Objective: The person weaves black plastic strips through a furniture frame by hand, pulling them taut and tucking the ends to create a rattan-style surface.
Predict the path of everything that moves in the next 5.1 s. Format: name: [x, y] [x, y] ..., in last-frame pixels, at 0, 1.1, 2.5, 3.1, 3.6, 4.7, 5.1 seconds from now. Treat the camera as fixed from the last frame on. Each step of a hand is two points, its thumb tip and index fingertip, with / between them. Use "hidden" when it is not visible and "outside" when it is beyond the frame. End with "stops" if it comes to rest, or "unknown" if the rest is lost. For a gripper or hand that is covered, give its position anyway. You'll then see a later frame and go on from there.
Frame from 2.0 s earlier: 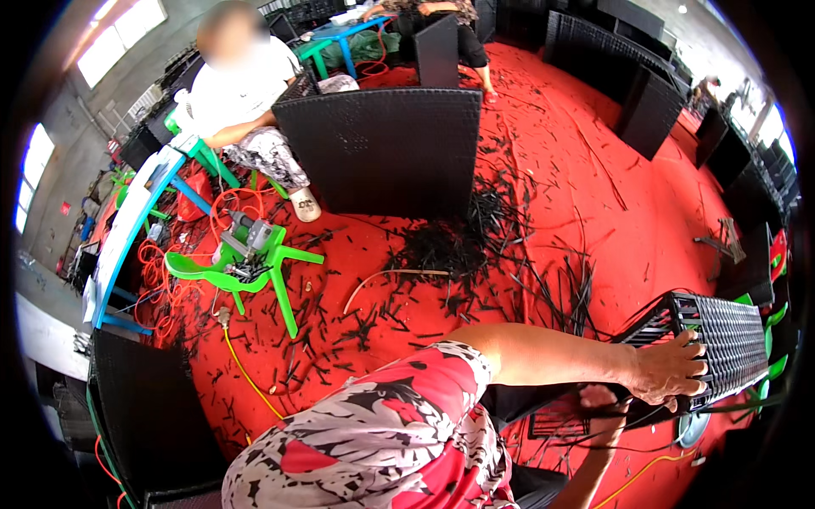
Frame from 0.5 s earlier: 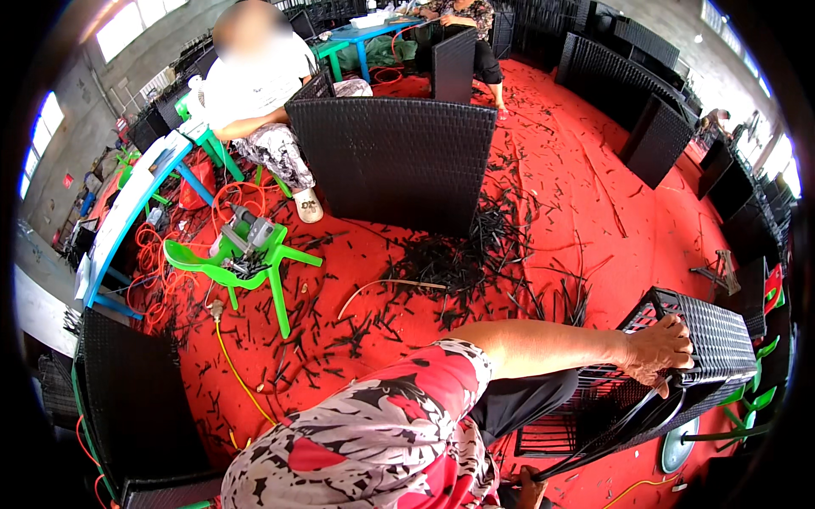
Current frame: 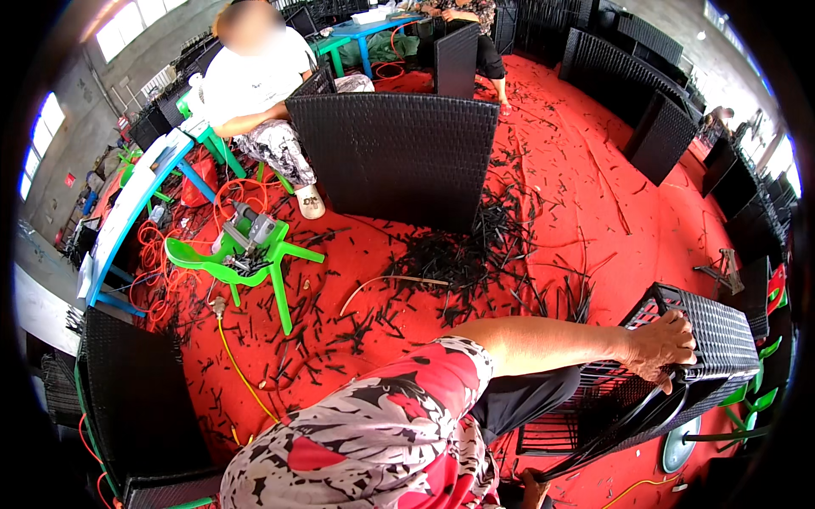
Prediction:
partly woven black rattan furniture frame: [669, 366] [662, 374] [668, 372] [683, 399] [635, 398] [605, 414] [667, 430]
bunch of black plastic weaving strips: hidden hidden hidden hidden [574, 445] [560, 490] outside
left hand: [659, 401]/[689, 363] [667, 405]/[688, 371] [672, 421]/[697, 394] [670, 433]/[685, 413] [652, 402]/[686, 387] [633, 450]/[684, 434] [641, 482]/[659, 478]

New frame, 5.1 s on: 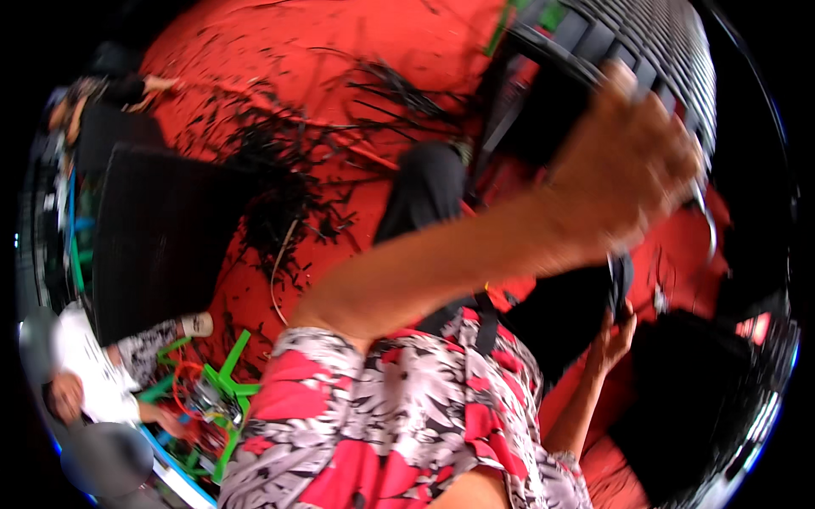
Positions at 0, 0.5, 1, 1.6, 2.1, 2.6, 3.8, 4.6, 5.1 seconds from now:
partly woven black rattan furniture frame: [611, 76] [628, 84] [626, 91] stops
bunch of black plastic weaving strips: [681, 248] [628, 208] [660, 254] [662, 242] [657, 242] [650, 242] [589, 169] [610, 204] [625, 187]
left hand: [667, 188]/[685, 161] [705, 245]/[724, 209] [408, 246]/[390, 199] [424, 240]/[406, 189] [425, 240]/[407, 190] unknown
right hand: [610, 311]/[623, 302] [615, 298]/[632, 292] [615, 290]/[632, 287] [621, 266]/[636, 265] [612, 269]/[629, 269] [602, 267]/[619, 263] [522, 205]/[536, 189] [545, 185]/[556, 174] [558, 170]/[569, 162]

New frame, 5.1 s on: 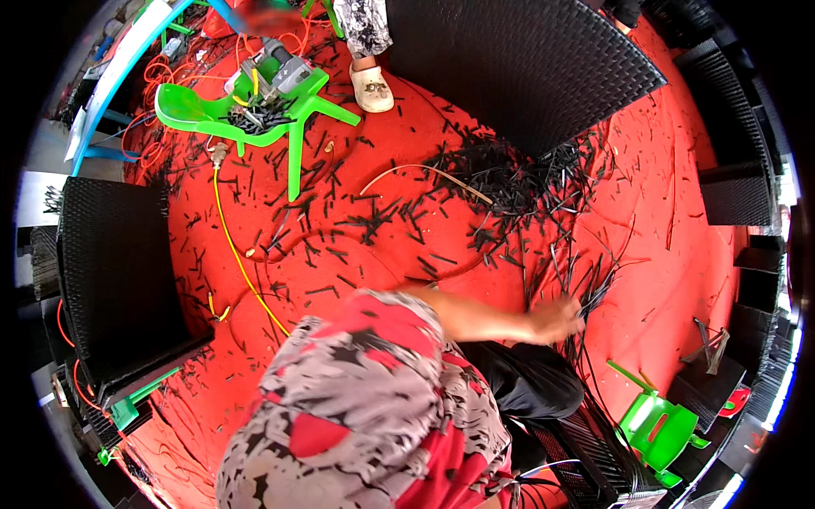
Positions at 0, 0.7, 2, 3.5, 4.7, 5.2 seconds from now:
partly woven black rattan furniture frame: [599, 471] [599, 471] [613, 464] [597, 465] [601, 490] [599, 504]
bunch of black plastic weaving strips: [541, 484] [519, 487] outside outside outside outside
left hand: [576, 320]/[573, 308] [339, 140]/[337, 143] [573, 467]/[581, 465] [558, 417]/[576, 416] [609, 483]/[627, 485] outside
right hand: [544, 438]/[546, 441] [490, 498]/[487, 496] [478, 503]/outside outside outside outside

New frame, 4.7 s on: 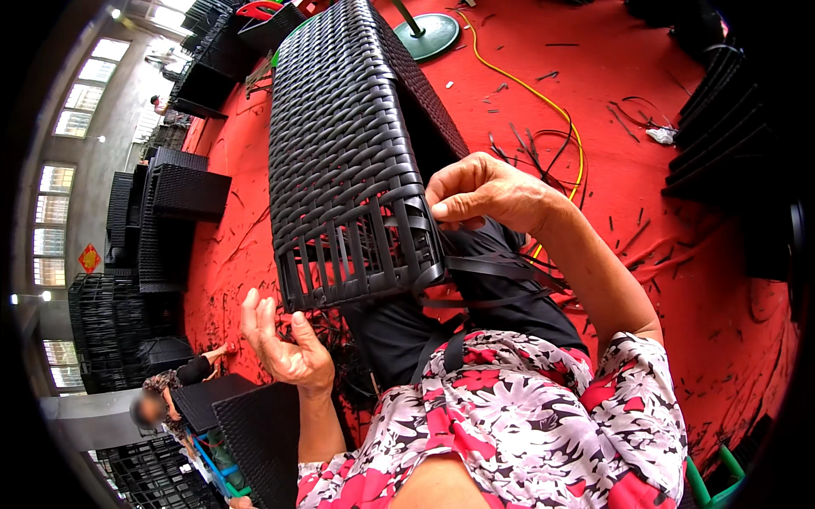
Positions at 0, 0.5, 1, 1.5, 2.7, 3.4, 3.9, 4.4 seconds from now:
partly woven black rattan furniture frame: [354, 159] [353, 146] [354, 148] [351, 146] [345, 136] [334, 102] [326, 109] [310, 205]
bunch of black plastic weaving strips: [490, 274] [470, 274] [473, 265] [478, 267] [473, 262] [457, 269] [410, 304] [353, 343]
left hand: [296, 311]/[272, 296] [386, 226]/[379, 208] [392, 234]/[382, 220] [379, 233]/[374, 206] [370, 239]/[390, 203] [399, 227]/[369, 193] [368, 224]/[343, 193] [279, 260]/[266, 257]
right hand: [434, 213]/[431, 221] [433, 226]/[423, 227] [439, 216]/[431, 216] [425, 206]/[424, 206] [421, 205]/[409, 188] [376, 177]/[369, 171] [428, 187]/[367, 154] [358, 285]/[330, 274]

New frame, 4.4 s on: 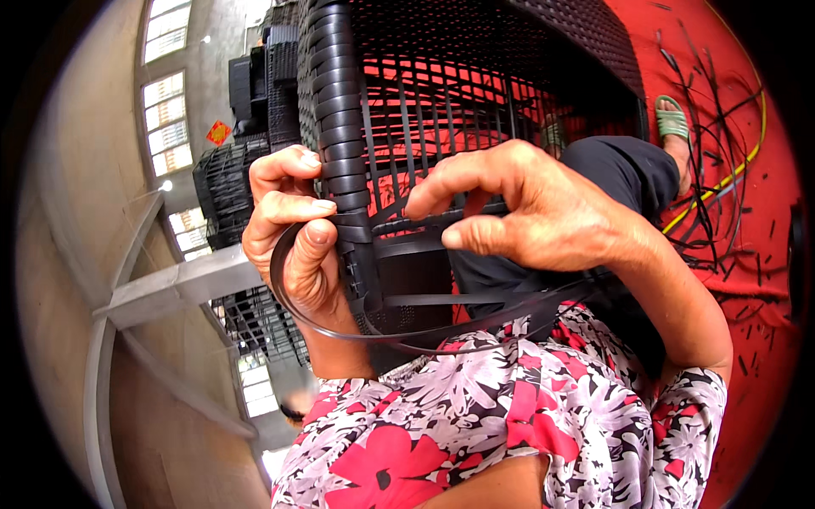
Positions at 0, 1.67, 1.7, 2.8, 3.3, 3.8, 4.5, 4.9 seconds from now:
partly woven black rattan furniture frame: [420, 102] [391, 122] [392, 122] [380, 136] [389, 124] [323, 121] [374, 97] [379, 93]
bunch of black plastic weaving strips: [427, 318] [404, 327] [404, 327] [398, 331] [401, 320] [442, 274] [526, 192] [528, 189]
left hand: [336, 229]/[332, 208] [310, 239]/[313, 212] [310, 239]/[313, 212] [310, 245]/[317, 221] [334, 239]/[333, 205] [381, 195]/[395, 166] [461, 131]/[475, 122] [475, 137]/[470, 118]
right hand: [456, 238]/[426, 213] [365, 272]/[381, 261] [365, 272]/[383, 260] [386, 276]/[392, 284] [412, 279]/[431, 292] [470, 268]/[481, 265] [499, 254]/[552, 260] [495, 240]/[543, 249]

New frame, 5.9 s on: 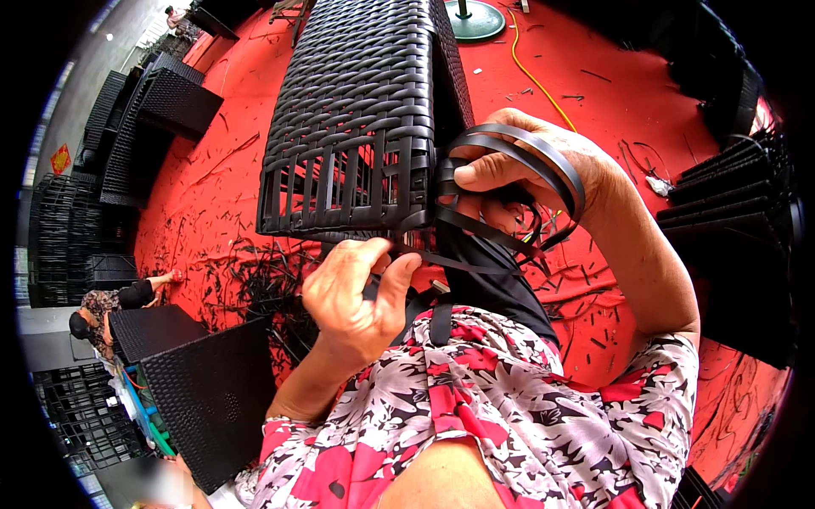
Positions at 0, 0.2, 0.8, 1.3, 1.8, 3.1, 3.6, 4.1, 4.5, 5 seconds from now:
partly woven black rattan furniture frame: [363, 108] [368, 107] [376, 94] [415, 87] [443, 78] [414, 81] stops
bunch of black plastic weaving strips: [516, 178] [510, 186] [514, 194] [554, 207] [540, 221] [606, 193] [616, 216] [552, 212] [558, 227] [537, 223]
left hand: [410, 250]/[387, 245] [416, 245]/[396, 240] [425, 250]/[405, 223] [434, 216]/[426, 189] [421, 194]/[428, 172] [569, 202]/[600, 122] [562, 229]/[583, 199] [666, 270]/[650, 171] [649, 248]/[651, 225] [662, 237]/[626, 189]
right hand: [461, 182]/[470, 208] [455, 184]/[460, 207] [456, 183]/[461, 211] [535, 213]/[517, 226] [531, 222]/[489, 200] [615, 167]/[623, 150] [756, 187]/[739, 163] [660, 189]/[663, 124] [713, 171]/[711, 171] [652, 229]/[643, 196]

